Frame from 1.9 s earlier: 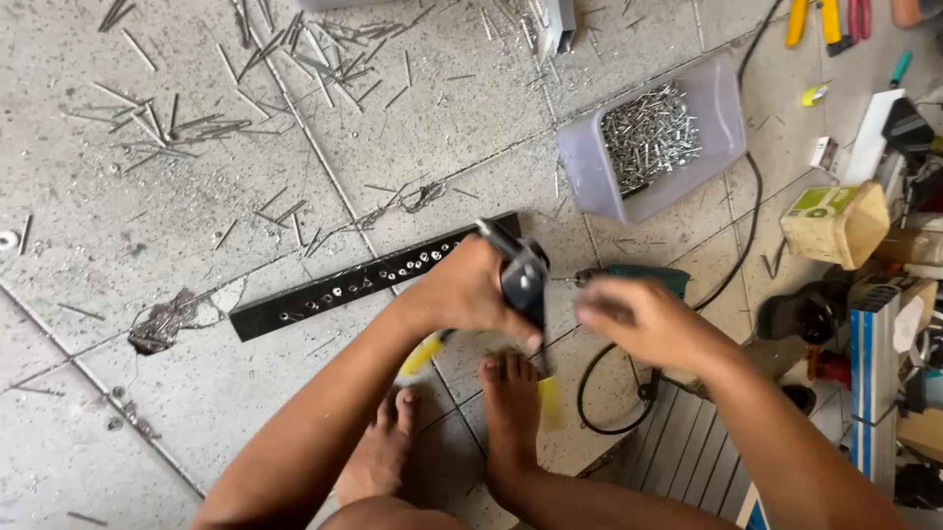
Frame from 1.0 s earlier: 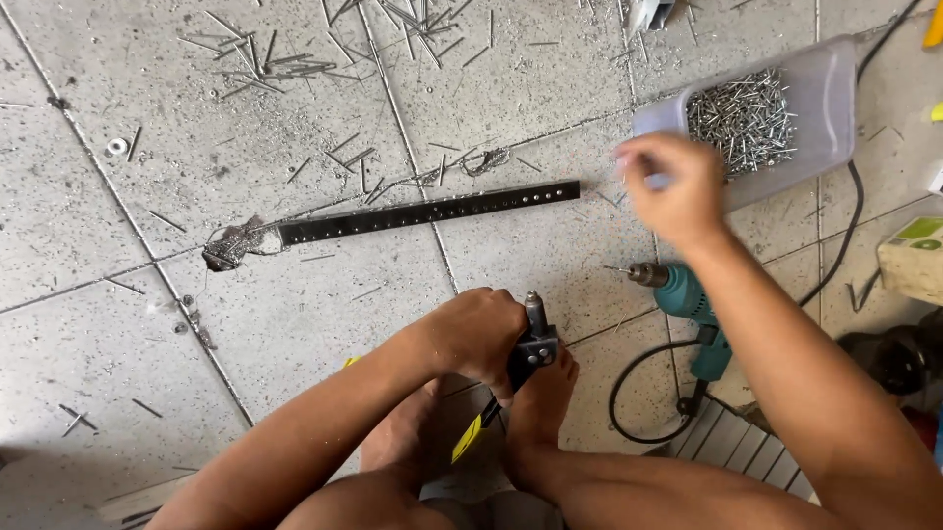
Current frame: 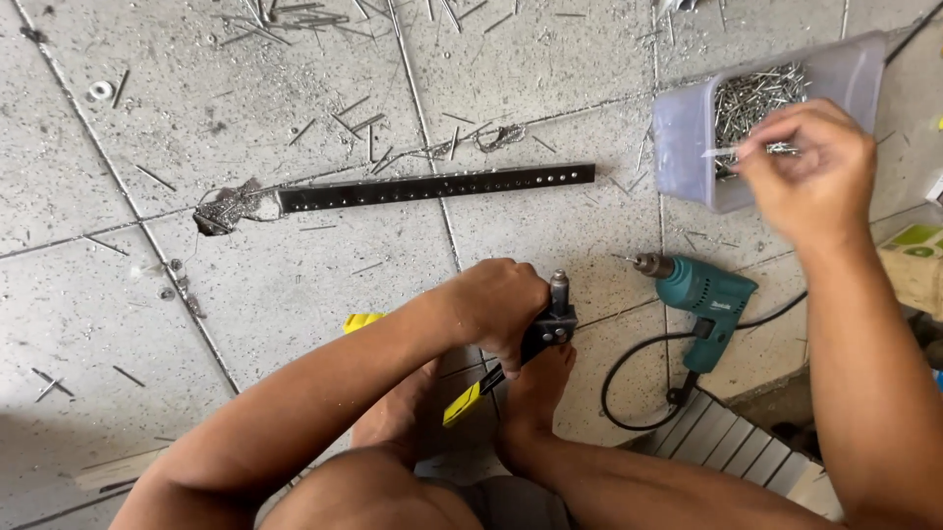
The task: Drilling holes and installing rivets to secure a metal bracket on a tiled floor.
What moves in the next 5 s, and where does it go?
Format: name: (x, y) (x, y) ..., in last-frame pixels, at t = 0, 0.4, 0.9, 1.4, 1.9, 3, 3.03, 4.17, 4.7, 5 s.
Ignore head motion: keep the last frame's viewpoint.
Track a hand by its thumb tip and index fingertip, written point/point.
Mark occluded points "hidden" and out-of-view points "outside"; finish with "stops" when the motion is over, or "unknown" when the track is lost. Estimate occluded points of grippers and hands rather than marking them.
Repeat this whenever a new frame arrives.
hand rivet gun with yellow grips: (539, 339) (553, 342) (568, 327) (568, 266) (573, 249) (553, 242) (553, 246) (563, 247) stops
silver blind rivet: (722, 152) (594, 279) (589, 237) (531, 194) hidden hidden hidden hidden hidden hidden
left hand: (502, 375)/(516, 337) (518, 380)/(529, 328) (579, 384)/(560, 342) (610, 249)/(575, 266) (579, 196)/(569, 222) (545, 191)/(557, 241) (544, 190)/(556, 241) (558, 190)/(564, 236) (564, 204)/(570, 234) (565, 196)/(571, 241)
right hand: (745, 143)/(753, 146) (607, 261)/(601, 257) (598, 294)/(588, 265) (526, 341)/(538, 340) (564, 310)/(584, 320) (551, 300)/(571, 315) (554, 306)/(573, 316) (549, 308)/(572, 322) (618, 377)/(622, 369) (553, 311)/(574, 326)

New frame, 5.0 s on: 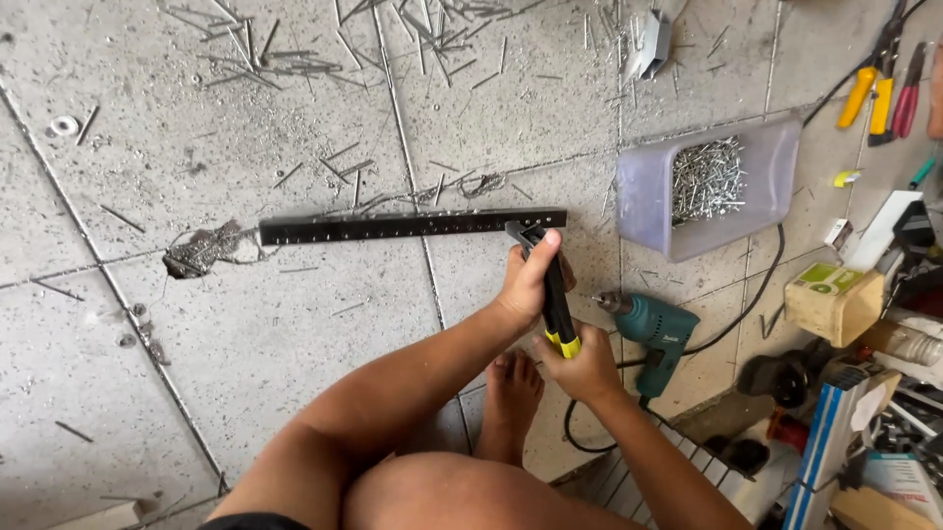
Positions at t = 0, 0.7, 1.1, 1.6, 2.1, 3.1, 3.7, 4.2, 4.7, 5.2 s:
hand rivet gun with yellow grips: (550, 280) (574, 296) (510, 343) (510, 344) (508, 342) (546, 360) (578, 313) (551, 282) stops
black metal bar with holes: (413, 225) (413, 225) (424, 233) (432, 235) stops
silver blind rivet: hidden hidden hidden hidden hidden (582, 281) (555, 233) hidden hidden hidden
left hand: (553, 232)/(557, 273) (594, 348)/(589, 298) (504, 399)/(485, 346) (503, 392)/(484, 344) (486, 385)/(490, 346) (505, 400)/(521, 352) (617, 354)/(594, 323) (592, 267)/(566, 280) (563, 238)/(550, 257) (541, 242)/(547, 262)
right hand: (539, 339)/(559, 353) (642, 362)/(625, 382) (542, 231)/(526, 203) (687, 166)/(686, 150) (688, 171)/(683, 170) (573, 298)/(573, 251) (616, 340)/(574, 293) (519, 375)/(522, 360) (551, 367)/(576, 371) (605, 401)/(622, 409)

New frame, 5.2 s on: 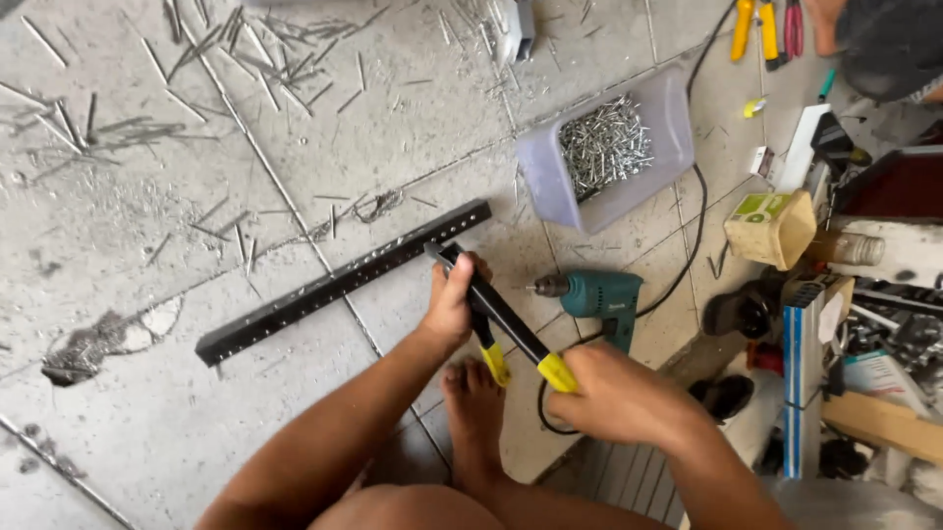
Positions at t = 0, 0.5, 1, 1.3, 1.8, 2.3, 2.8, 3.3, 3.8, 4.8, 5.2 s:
hand rivet gun with yellow grips: (486, 302) (473, 298) (482, 290) (482, 296) (485, 296) (494, 290) (490, 294) (494, 290) (503, 290) (521, 294) (483, 326)
left hand: (466, 261)/(480, 277) (446, 250)/(458, 279) (457, 234)/(471, 270) (459, 245)/(472, 279) (459, 241)/(472, 274) (477, 247)/(471, 262) (469, 237)/(482, 267) (479, 237)/(483, 264) (495, 247)/(489, 275) (539, 334)/(528, 294) (500, 366)/(486, 338)
right hand: (565, 403)/(583, 407) (530, 393)/(536, 370) (507, 371)/(524, 351) (484, 364)/(511, 372) (519, 381)/(526, 370) (568, 389)/(580, 385) (507, 365)/(529, 372) (488, 349)/(516, 362) (573, 392)/(605, 396) (587, 393)/(582, 386) (614, 228)/(612, 215)

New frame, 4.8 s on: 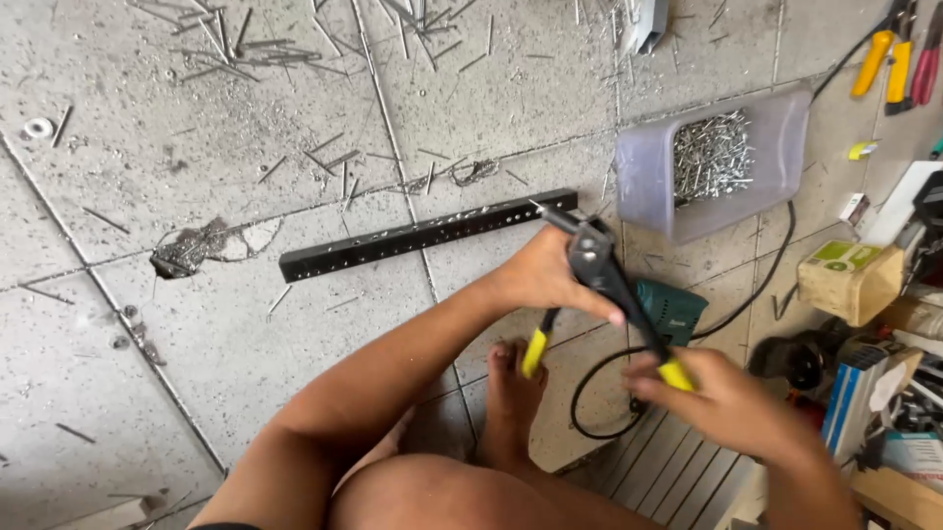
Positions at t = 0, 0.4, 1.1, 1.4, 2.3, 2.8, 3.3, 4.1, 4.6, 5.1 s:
hand rivet gun with yellow grips: (597, 277) (558, 298) (533, 329) (520, 330) (537, 365) (551, 335) (557, 282) (547, 279) (547, 269) (541, 266)
silver blind rivet: hidden hidden hidden hidden (558, 283) (532, 252) (510, 219) hidden hidden hidden
left hand: (613, 320)/(608, 277) (566, 341)/(558, 310) (535, 377)/(521, 328) (523, 379)/(501, 326) (510, 405)/(514, 351) (572, 395)/(539, 336) (606, 267)/(570, 278) (536, 225)/(553, 252) (532, 218)/(551, 252) (524, 219)/(533, 257)
right hand: (641, 390)/(634, 383) (706, 233)/(707, 219) (662, 150)/(658, 141) (681, 158)/(677, 155) (562, 299)/(538, 256) (591, 347)/(572, 241) (523, 359)/(536, 361) (564, 369)/(566, 350) (584, 373)/(578, 334) (598, 387)/(597, 372)

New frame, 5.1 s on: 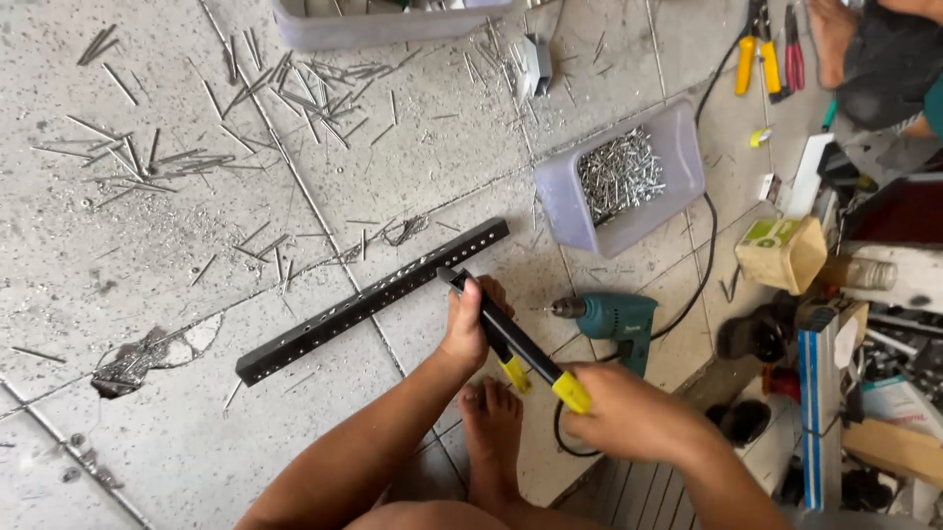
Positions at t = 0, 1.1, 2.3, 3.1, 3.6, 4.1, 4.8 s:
hand rivet gun with yellow grips: (495, 321) (480, 315) (489, 323) (484, 328) (506, 334) (479, 379) (469, 426)
black metal bar with holes: (374, 300) (367, 305) (366, 312) (369, 316) (386, 330) stops
left hand: (469, 281)/(487, 313) (447, 270)/(479, 309) (441, 258)/(464, 301) (454, 273)/(478, 301) (515, 280)/(490, 284) (484, 435)/(464, 376) (446, 463)/(439, 430)
right hand: (571, 427)/(569, 410) (497, 371)/(518, 383) (538, 391)/(546, 408) (483, 399)/(507, 409) (509, 404)/(519, 411) (623, 241)/(619, 228) (627, 199)/(609, 173)

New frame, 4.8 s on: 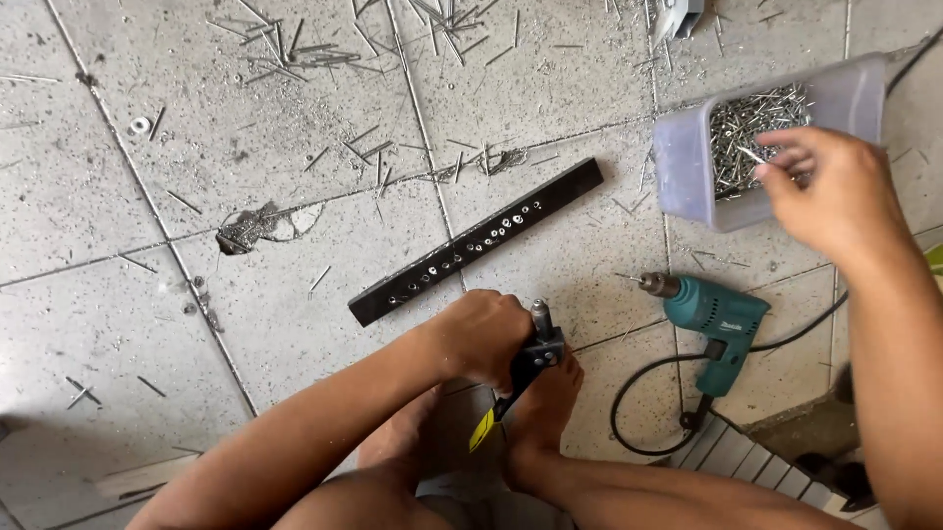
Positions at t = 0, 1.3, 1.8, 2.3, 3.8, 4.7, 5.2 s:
hand rivet gun with yellow grips: (530, 362) (595, 276) (596, 293) (579, 279) (555, 272) (556, 257) (560, 258)
black metal bar with holes: (477, 240) (477, 240) (476, 232) (473, 235) (457, 234) (456, 212) (465, 217)
silver blind rivet: (753, 156) (528, 204) (540, 231) hidden hidden hidden hidden
left hand: (500, 387)/(501, 357) (620, 307)/(575, 263) (483, 239)/(479, 223) (483, 239)/(482, 209) (514, 200)/(557, 234) (527, 191)/(562, 238) (523, 186)/(567, 228)
right hand: (779, 175)/(767, 139) (569, 366)/(557, 360) (600, 342)/(585, 363) (586, 328)/(597, 357) (542, 339)/(564, 343) (600, 377)/(614, 378) (561, 337)/(574, 333)

